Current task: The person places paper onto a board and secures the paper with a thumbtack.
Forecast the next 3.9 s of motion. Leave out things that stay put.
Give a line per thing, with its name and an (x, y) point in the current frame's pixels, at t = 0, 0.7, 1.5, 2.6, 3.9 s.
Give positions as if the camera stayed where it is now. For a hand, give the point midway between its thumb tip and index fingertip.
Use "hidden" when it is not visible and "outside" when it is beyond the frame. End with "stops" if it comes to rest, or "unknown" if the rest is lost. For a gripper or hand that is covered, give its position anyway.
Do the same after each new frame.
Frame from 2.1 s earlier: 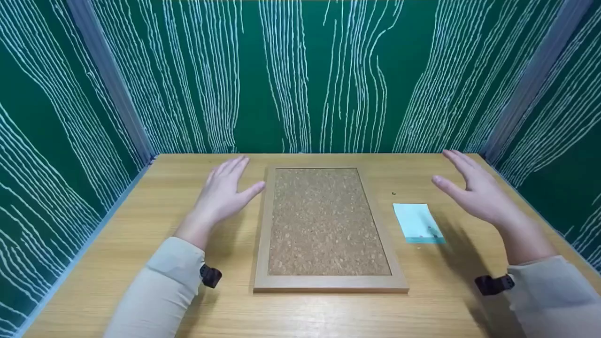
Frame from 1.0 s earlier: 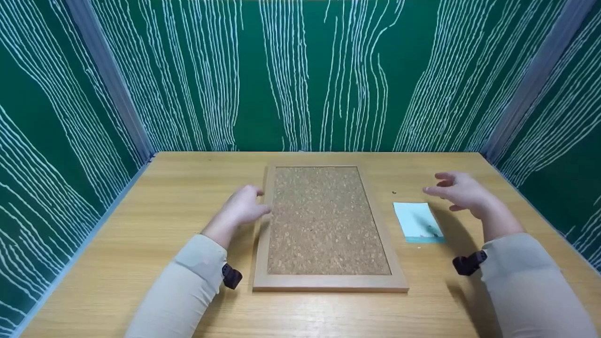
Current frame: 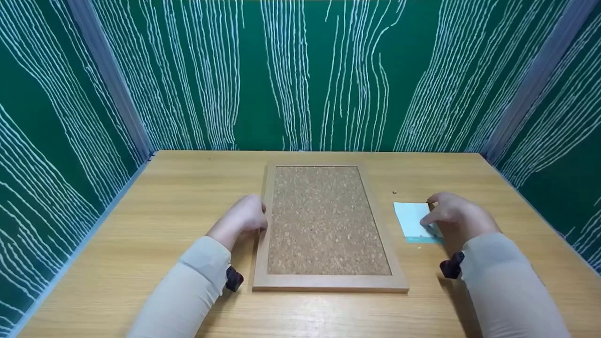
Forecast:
light blue note paper: (418, 222) (418, 221) (420, 212) (395, 181) (346, 215)
right hand: (435, 211) (436, 210) (440, 193) (423, 163) (367, 192)

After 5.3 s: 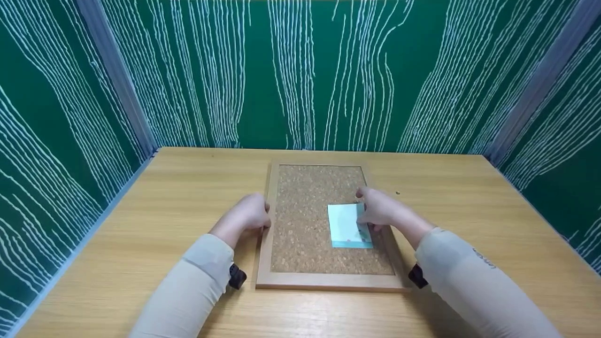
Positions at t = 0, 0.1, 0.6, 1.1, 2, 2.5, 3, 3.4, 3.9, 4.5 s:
left hand: (275, 221) (275, 220) (273, 218) (282, 212) (312, 186) (337, 202) (346, 217) (344, 225) (344, 231) (341, 233)
right hand: (368, 206) (368, 206) (368, 207) (370, 201) (390, 169) (414, 152) (435, 150) (447, 151) (443, 155) (421, 179)

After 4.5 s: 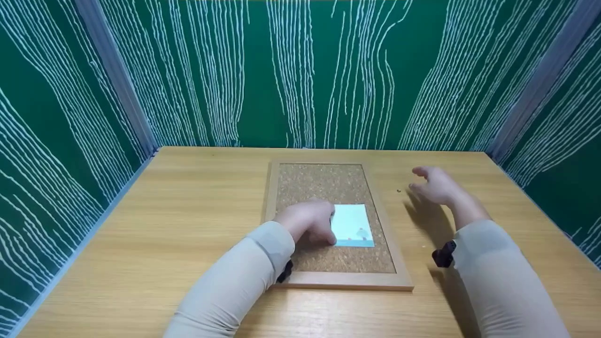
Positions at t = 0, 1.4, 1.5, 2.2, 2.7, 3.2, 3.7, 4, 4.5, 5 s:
right hand: (423, 175) (417, 197) (418, 198) (418, 185) (418, 188) (422, 208) (425, 215) (413, 206) (417, 195) (421, 207)

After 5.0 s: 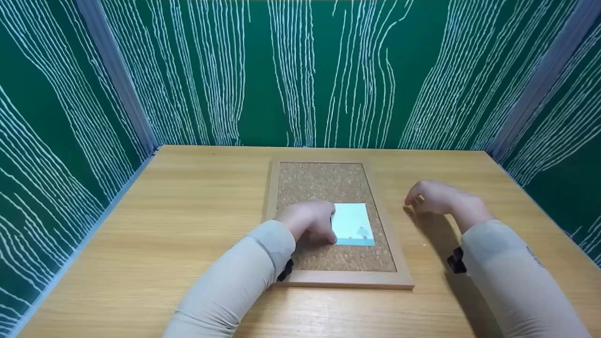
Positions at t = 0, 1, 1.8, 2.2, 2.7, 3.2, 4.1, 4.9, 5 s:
small metal thumbtack: (405, 206) hidden hidden (407, 197) (404, 171) (406, 158) (371, 169) (347, 199) (344, 202)
right hand: (422, 205) (421, 213) (427, 211) (420, 197) (417, 170) (420, 157) (383, 168) (360, 198) (359, 200)

